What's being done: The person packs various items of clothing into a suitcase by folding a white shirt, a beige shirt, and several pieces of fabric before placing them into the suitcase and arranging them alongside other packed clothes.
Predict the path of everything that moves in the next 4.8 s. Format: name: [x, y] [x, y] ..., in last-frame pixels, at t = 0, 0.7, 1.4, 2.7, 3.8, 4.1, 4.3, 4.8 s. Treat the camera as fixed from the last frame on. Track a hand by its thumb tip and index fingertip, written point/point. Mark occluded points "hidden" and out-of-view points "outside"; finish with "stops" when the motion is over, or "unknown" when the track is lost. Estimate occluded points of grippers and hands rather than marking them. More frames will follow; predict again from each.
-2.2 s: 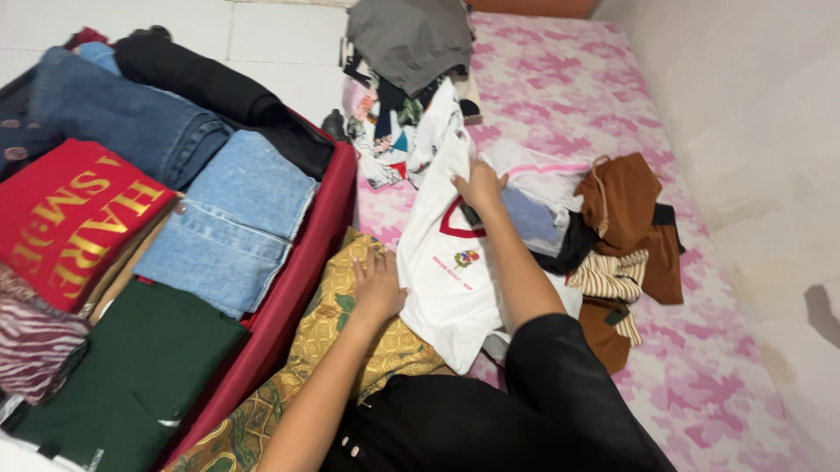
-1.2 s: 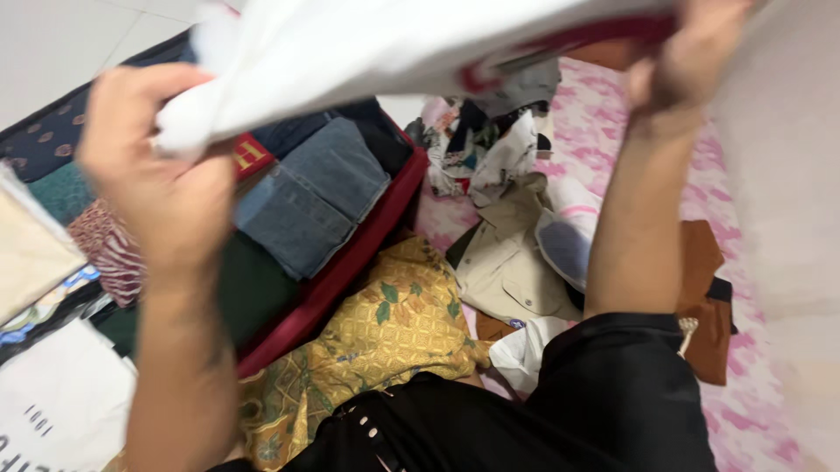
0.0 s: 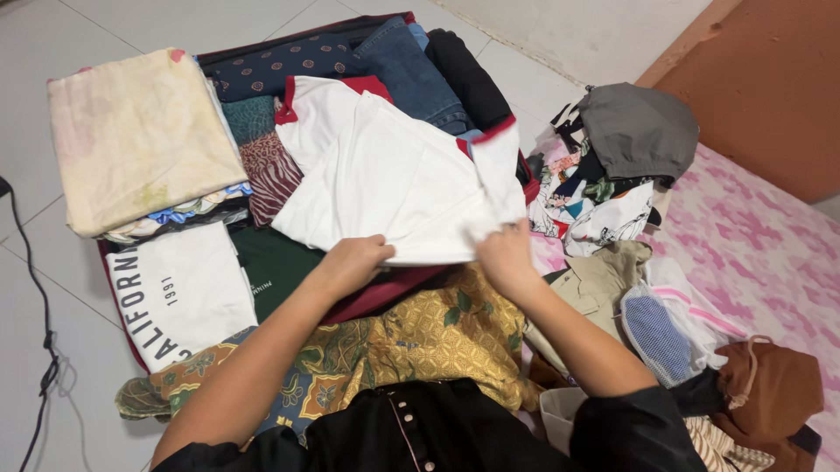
white T-shirt with red trim: [394, 177] [405, 198] [414, 188] [371, 188] [337, 226] [319, 163] [321, 190] [324, 189]
left hand: [387, 267]/[389, 256] [389, 129]/[403, 116] [324, 61]/[320, 57] [151, 42]/[150, 24] outside [18, 109]/outside [149, 255]/[142, 258] [267, 323]/[248, 333]
right hand: [486, 253]/[471, 237] [482, 206]/[493, 193] [544, 212]/[545, 204] [509, 327]/[489, 303] [498, 95]/[493, 96] [494, 51]/[511, 14] [506, 149]/[518, 132] [504, 206]/[526, 201]

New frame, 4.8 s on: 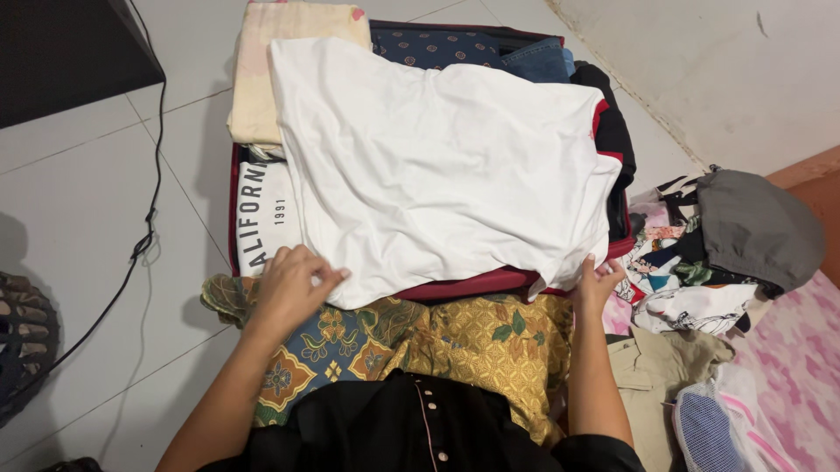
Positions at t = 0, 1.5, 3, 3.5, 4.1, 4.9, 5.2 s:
white T-shirt with red trim: [433, 177] [632, 7] [429, 83] [412, 157] [424, 157] [419, 175] [409, 177]
left hand: [349, 279]/[328, 281] [192, 92]/[193, 66] [195, 116]/[179, 48] [231, 240]/[228, 182] [210, 239]/[202, 175] [248, 176]/[233, 142] [475, 162]/[459, 161]
right hand: [588, 253]/[611, 256] outside [692, 84]/[691, 88] [604, 188]/[606, 199] [651, 147]/[651, 158] [610, 162]/[613, 164] [559, 130]/[572, 138]

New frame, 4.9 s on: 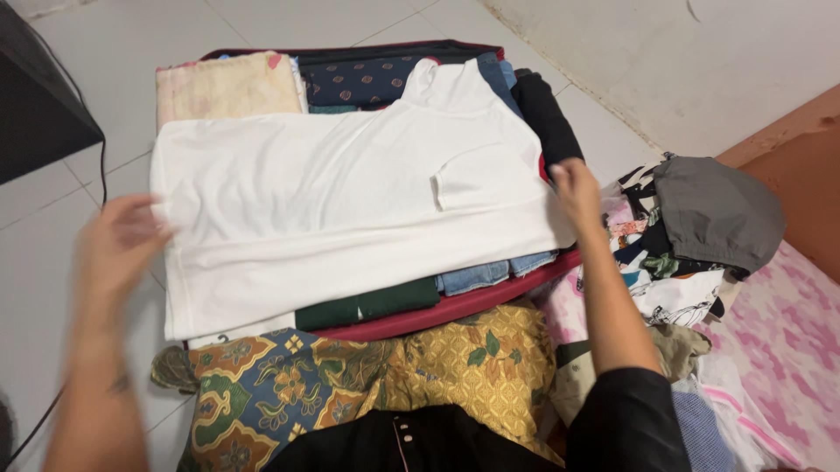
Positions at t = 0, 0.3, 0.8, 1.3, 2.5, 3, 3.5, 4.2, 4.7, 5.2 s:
white T-shirt with red trim: [367, 210] [357, 213] [360, 207] [354, 216] [339, 209] [343, 204] [357, 202] [351, 205] [358, 238] [357, 238]
left hand: [183, 241]/[163, 208] [420, 190]/[405, 190] [453, 167]/[431, 131] [460, 163]/[438, 140] [487, 264]/[488, 259] [400, 174]/[397, 169] [205, 143]/[202, 117] [128, 130]/[124, 121] [160, 254]/[155, 248] [186, 287]/[156, 262]
right hand: [554, 171]/[558, 171] [501, 144]/[516, 150] [514, 136]/[519, 122] [545, 154]/[542, 146] [538, 258]/[536, 250] [532, 173]/[539, 170] [494, 113]/[514, 87] [531, 86]/[526, 90] [566, 190]/[565, 190] [564, 221]/[561, 210]

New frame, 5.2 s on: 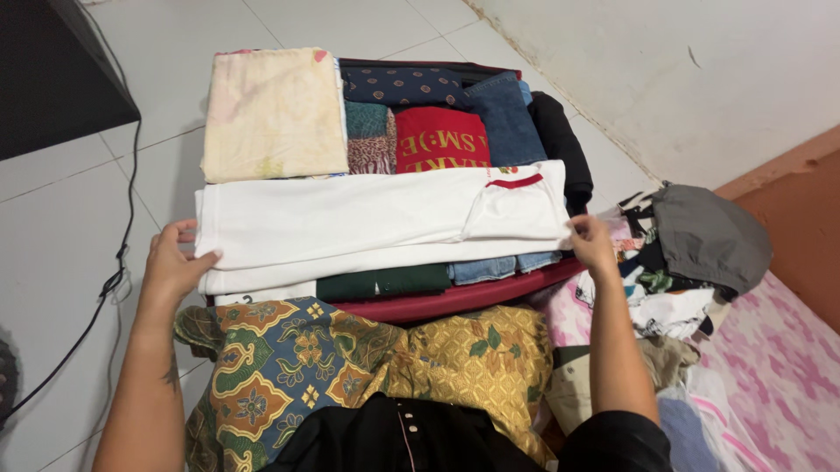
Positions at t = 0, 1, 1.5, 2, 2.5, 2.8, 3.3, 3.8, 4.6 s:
white T-shirt with red trim: [381, 226] [383, 226] [382, 227] [441, 211] [488, 199] [486, 209] [489, 213] [478, 213] [484, 210]
left hand: [216, 252]/[191, 225] [238, 244]/[210, 226] [214, 242]/[219, 232] [414, 186]/[410, 145] [458, 224]/[461, 212] [420, 178]/[415, 165] [426, 177]/[418, 175] [422, 192]/[409, 163] [426, 240]/[403, 204]
right hand: [576, 231]/[574, 221] [508, 189]/[520, 173] [499, 196]/[511, 169] [491, 180]/[450, 175] [551, 201]/[558, 174] [557, 212]/[561, 178] [570, 216]/[580, 198] [535, 190]/[538, 175] [436, 271]/[439, 227]

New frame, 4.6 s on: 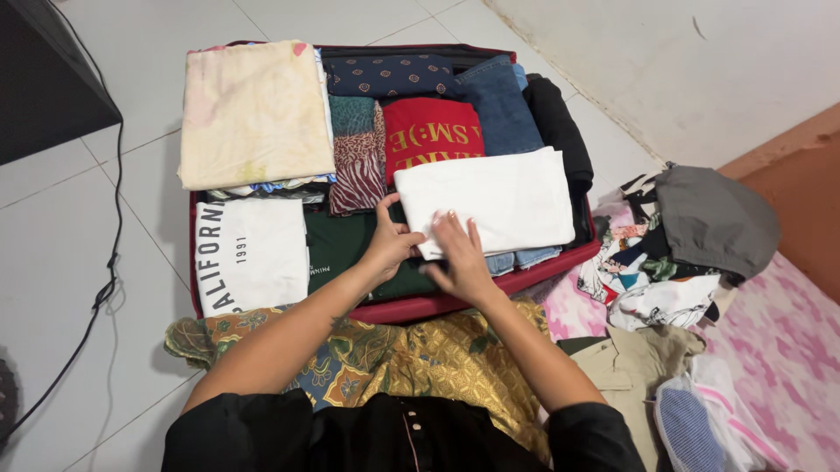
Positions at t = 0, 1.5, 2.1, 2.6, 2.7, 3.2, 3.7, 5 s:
white T-shirt with red trim: [483, 203] [409, 273] [400, 226] [396, 227] [398, 224] [419, 181] [271, 242] [282, 243]
left hand: [425, 236]/[400, 199] [366, 335]/[395, 339] [368, 251]/[334, 205] [349, 243]/[320, 215] [344, 236]/[319, 212] [296, 213]/[298, 188] [259, 225]/[248, 191] [281, 217]/[255, 187]
right hand: [435, 267]/[437, 223] [474, 332]/[460, 324] [440, 228]/[445, 204] [379, 293]/[371, 243] [378, 284]/[372, 234] [419, 188]/[414, 168] [293, 215]/[303, 197] [291, 278]/[301, 200]

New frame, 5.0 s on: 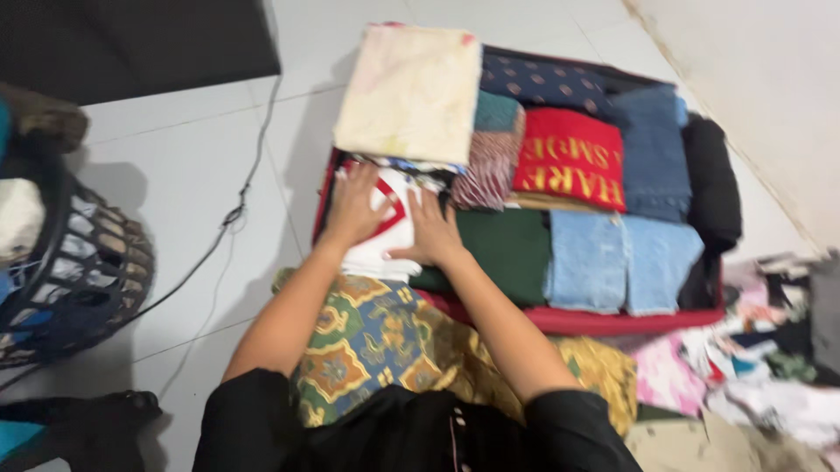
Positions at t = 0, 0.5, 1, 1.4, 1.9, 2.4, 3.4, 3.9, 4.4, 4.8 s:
white T-shirt with red trim: [377, 220] [369, 199] [352, 208] stops
beige shirt with patches: [696, 448] [696, 448] [696, 448] [696, 448] outside outside [634, 247] [690, 251] [735, 297] [712, 329]
left hand: [394, 198]/[377, 165] [435, 184]/[422, 161] [646, 347]/[680, 312] [627, 370]/[644, 330] [636, 363]/[648, 324] [638, 314]/[629, 283] [533, 219]/[514, 202] [611, 240]/[600, 229] [600, 231]/[591, 211] [583, 250]/[569, 218]
right hand: [387, 257]/[414, 187] [459, 265]/[482, 229] [602, 372]/[657, 364] outside/[670, 462] outside outside [524, 267]/[584, 233] [570, 245]/[629, 219] [812, 371]/[792, 352] outside

